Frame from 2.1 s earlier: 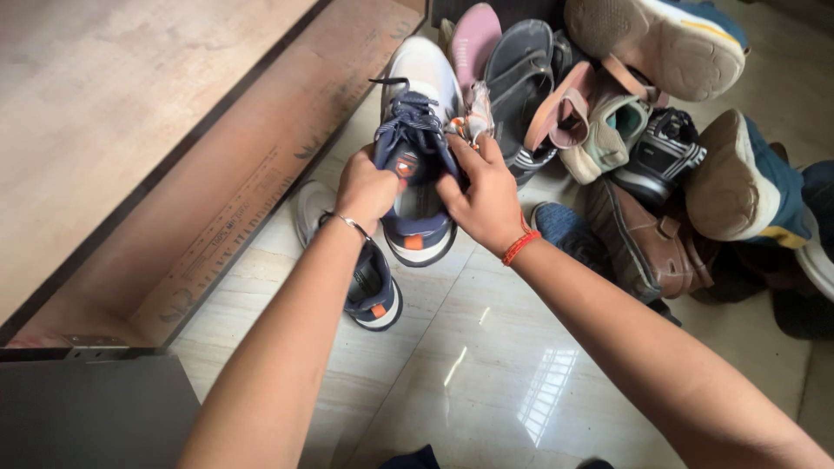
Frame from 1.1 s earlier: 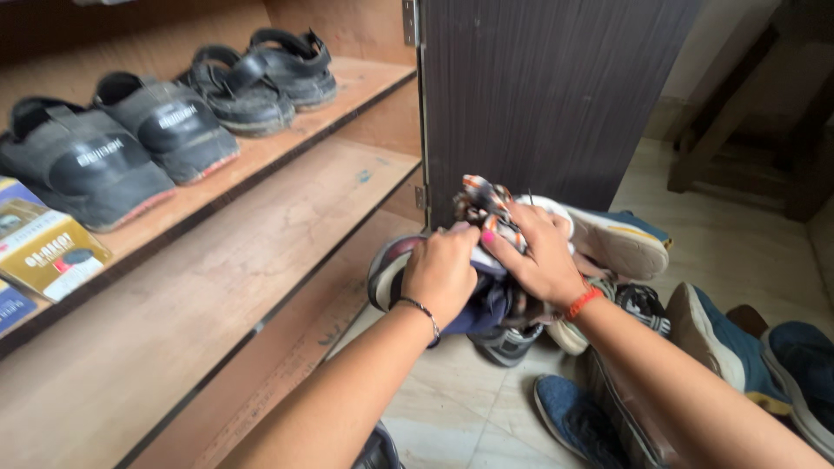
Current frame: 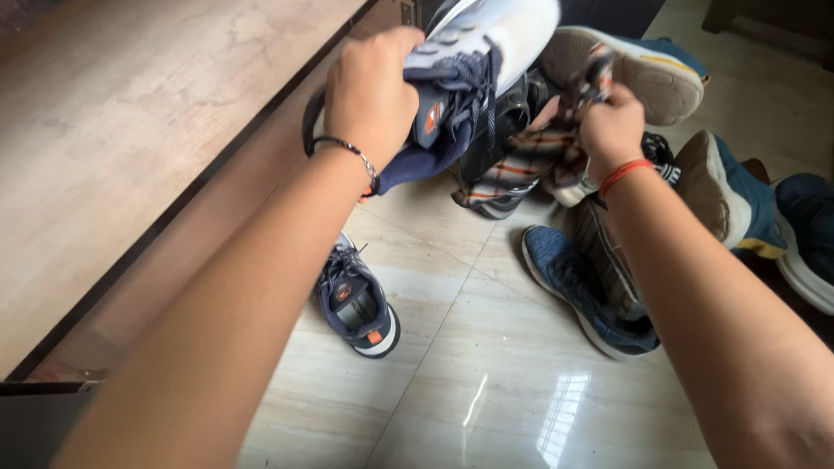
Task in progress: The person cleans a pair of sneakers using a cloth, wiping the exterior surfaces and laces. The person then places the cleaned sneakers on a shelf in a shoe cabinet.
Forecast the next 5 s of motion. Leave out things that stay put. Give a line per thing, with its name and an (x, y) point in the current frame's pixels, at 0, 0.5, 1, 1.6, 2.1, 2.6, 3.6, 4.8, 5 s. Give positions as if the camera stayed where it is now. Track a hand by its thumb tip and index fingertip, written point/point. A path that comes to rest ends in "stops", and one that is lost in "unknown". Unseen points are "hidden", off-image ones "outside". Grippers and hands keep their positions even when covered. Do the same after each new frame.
navy and white sneaker with orange tab: (440, 89) (425, 173) (407, 196) (401, 190) (394, 192) (375, 193) (404, 184) (425, 187) (421, 175)
orange, white and dark plaid cloth: (541, 146) (451, 120) (522, 160) (535, 163) (448, 147) (498, 189) (547, 164) (464, 110) (468, 94)
left hand: (393, 72)/(421, 36) (381, 169)/(390, 135) (387, 184)/(405, 156) (404, 185)/(407, 181) (410, 204)/(412, 202) (386, 199)/(388, 195) (375, 185)/(391, 162) (382, 173)/(388, 151) (379, 171)/(384, 150)
right hand: (579, 104)/(580, 85) (484, 162)/(447, 135) (539, 102)/(519, 106) (548, 177)/(541, 164) (448, 136)/(434, 121) (526, 207)/(513, 196) (548, 133)/(541, 123) (445, 134)/(431, 111) (465, 118)/(454, 89)

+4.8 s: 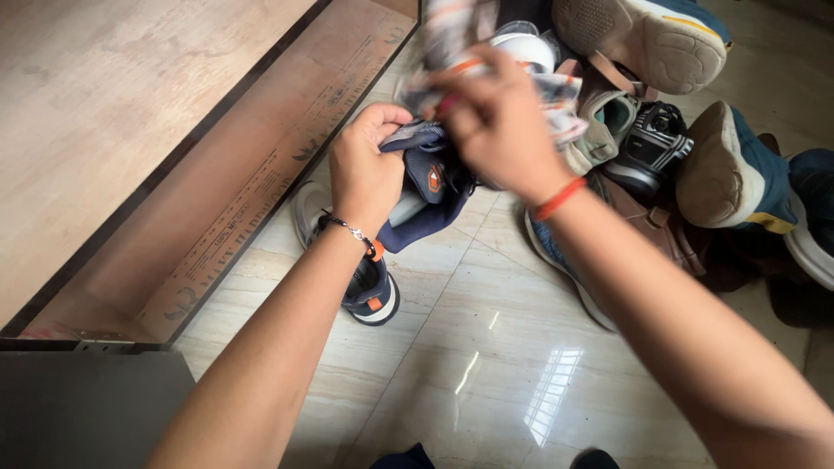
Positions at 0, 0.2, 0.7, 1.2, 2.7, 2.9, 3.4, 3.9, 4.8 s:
navy and white sneaker with orange tab: (443, 156) (440, 143) (458, 132) (406, 113) (389, 118) (392, 112) (401, 119) (448, 160) (461, 191)
orange, white and dark plaid cloth: (489, 72) (493, 55) (532, 132) (457, 221) (468, 168) (458, 178) (473, 128) (525, 125) (541, 196)
left hand: (399, 141)/(406, 117) (396, 138)/(401, 116) (402, 142)/(406, 112) (364, 140)/(356, 111) (351, 135)/(347, 125) (358, 136)/(360, 127) (369, 137)/(366, 122) (407, 148)/(411, 124) (501, 217)/(479, 187)
right hand: (467, 98)/(454, 73) (488, 82)/(479, 49) (556, 66)/(542, 81) (462, 206)/(464, 216) (442, 228)/(421, 202) (437, 244)/(408, 236) (486, 179)/(475, 162) (512, 107)/(516, 92) (494, 147)/(494, 153)

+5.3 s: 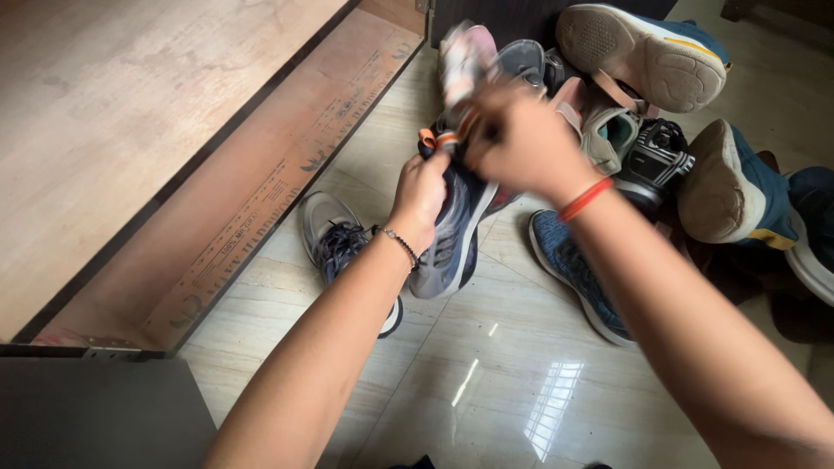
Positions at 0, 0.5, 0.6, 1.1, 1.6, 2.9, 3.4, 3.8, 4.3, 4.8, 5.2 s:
navy and white sneaker with orange tab: (453, 215) (423, 181) (422, 163) (448, 132) (442, 62) (464, 110) (471, 132) (481, 112) (446, 167) (418, 197) (425, 178)
orange, white and dark plaid cloth: (463, 85) (464, 129) (478, 170) (524, 10) outside outside (525, 55) (571, 88) (488, 90) (439, 135) (500, 191)
left hand: (441, 146)/(452, 158) (382, 111)/(391, 126) (383, 114)/(393, 125) (419, 8)/(449, 51) outside outside outside/(478, 31) outside/(469, 50) (408, 46)/(416, 114) (390, 73)/(435, 128) (423, 65)/(401, 130)
right hand: (484, 145)/(471, 112) (466, 224)/(450, 197) (486, 238)/(459, 208) (535, 23)/outside (538, 95)/(502, 53) (564, 12)/outside (528, 120)/(534, 111) (576, 104)/(563, 89) (526, 45)/(522, 78) (427, 187)/(423, 163) (496, 172)/(497, 174)

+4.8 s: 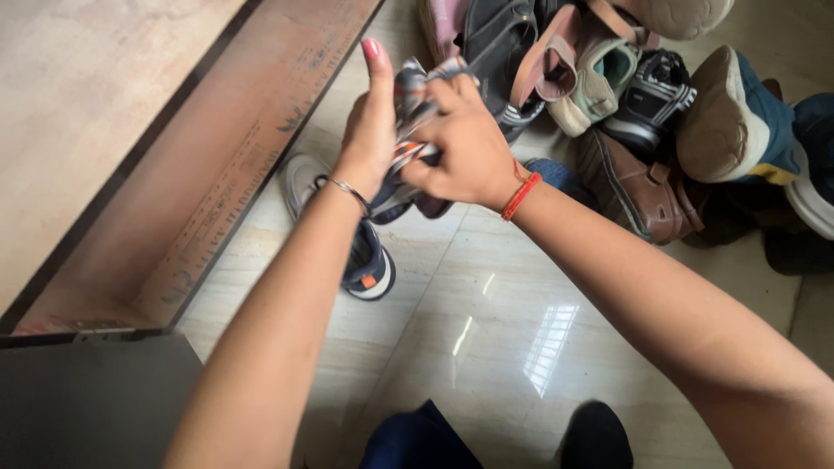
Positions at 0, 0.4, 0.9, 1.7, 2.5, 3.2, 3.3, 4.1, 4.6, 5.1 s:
navy and white sneaker with orange tab: (407, 176) (411, 160) (418, 119) (405, 119) (388, 159) (383, 166) (376, 168) (426, 230) (405, 202) (369, 169)
orange, white and dark plaid cloth: (424, 111) (491, 160) (496, 176) (455, 161) (513, 135) (422, 148) (432, 144) (355, 150) (525, 214) (436, 129)
left hand: (368, 45)/(420, 101) (401, 40)/(383, 109) (513, 212)/(470, 198) (356, 151)/(361, 118) (379, 161)/(392, 141) (389, 149)/(402, 92) (382, 153)/(396, 98) (448, 213)/(432, 204) (410, 202)/(421, 186) (371, 150)/(375, 141)
right hand: (414, 166)/(409, 142) (486, 142)/(488, 143) (458, 131)/(444, 145) (456, 99)/(453, 95) (516, 167)/(500, 141) (422, 177)/(409, 147) (451, 188)/(433, 158) (383, 169)/(346, 175) (515, 189)/(521, 187) (451, 173)/(417, 145)

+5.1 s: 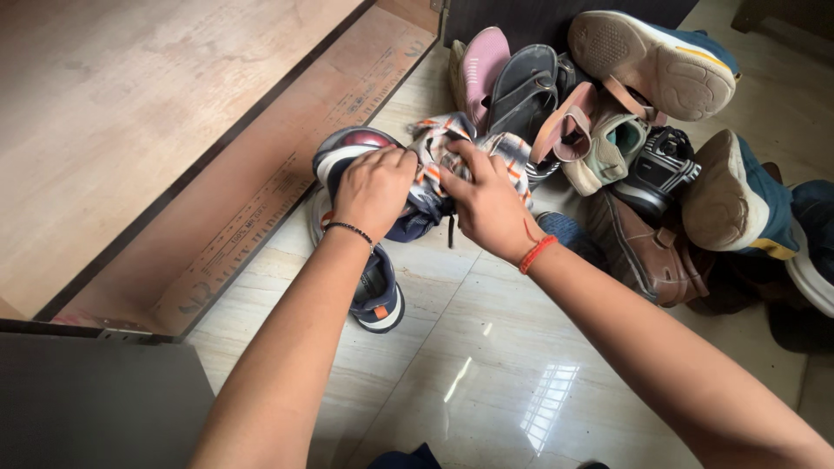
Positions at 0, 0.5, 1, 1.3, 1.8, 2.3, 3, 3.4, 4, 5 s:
navy and white sneaker with orange tab: (397, 189) (407, 168) (460, 67) (421, 90) (436, 108) (432, 138) (467, 153) (417, 186) (438, 157) (417, 177)
orange, white and dark plaid cloth: (463, 159) (558, 148) outside (546, 161) outside (544, 153) (546, 162) outside (604, 190) outside
left hand: (401, 172)/(406, 164) (374, 151)/(364, 152) (405, 79)/(402, 75) (374, 97)/(371, 108) (389, 126)/(390, 118) (388, 137)/(394, 124) (493, 132)/(463, 141) (394, 101)/(400, 121) (416, 80)/(426, 95) (383, 65)/(394, 98)
right hand: (472, 200)/(444, 171) (567, 125)/(558, 114) (618, 38)/(599, 25) (590, 143)/(571, 140) (728, 37)/(727, 19) (558, 158)/(552, 139) (515, 189)/(541, 114) outside (629, 153)/(611, 144) outside

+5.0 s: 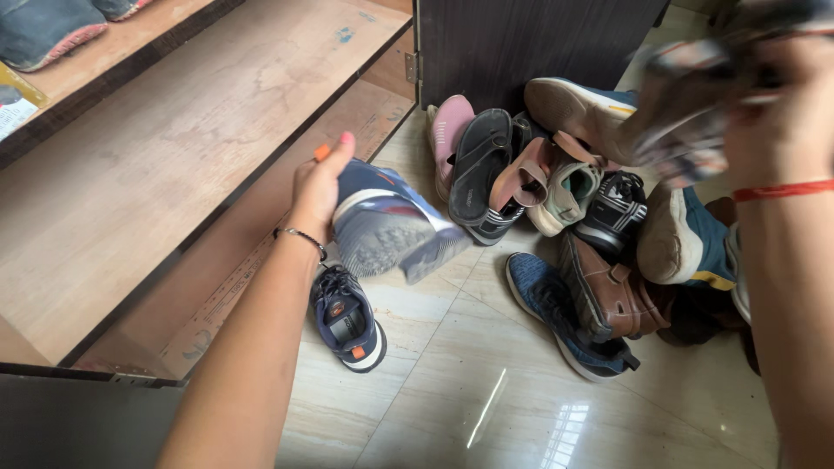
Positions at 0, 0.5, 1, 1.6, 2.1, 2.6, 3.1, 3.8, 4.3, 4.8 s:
navy and white sneaker with orange tab: (384, 219) (366, 197) (350, 181) (392, 233) (392, 229) (396, 281) (409, 293) (410, 284) (413, 296) (411, 304)
navy and white sneaker with orange tab: (344, 310) (344, 310) (344, 310) (344, 310) (344, 310) (344, 310) (336, 300) (352, 284) stops
orange, white and dark plaid cloth: (691, 111) (528, 305) (430, 197) (724, 33) (547, 149) (458, 191) (457, 243) (461, 288) (475, 291) (478, 302)
left hand: (347, 135)/(360, 158) (285, 140)/(312, 156) (257, 164)/(278, 167) (408, 195)/(390, 190) (402, 243)/(400, 229) (423, 309)/(409, 306) (381, 317)/(343, 329) (414, 321)/(385, 322) (404, 333)/(378, 321) (388, 329)/(379, 324)
right hand: (747, 52)/(744, 61) (524, 289)/(509, 279) (465, 226)/(464, 216) (760, 57)/(762, 42) (574, 144)/(569, 127) (470, 190)/(464, 183) (448, 265)/(444, 254) (429, 311)/(450, 299) (463, 284)/(479, 279) (471, 319)/(461, 286)

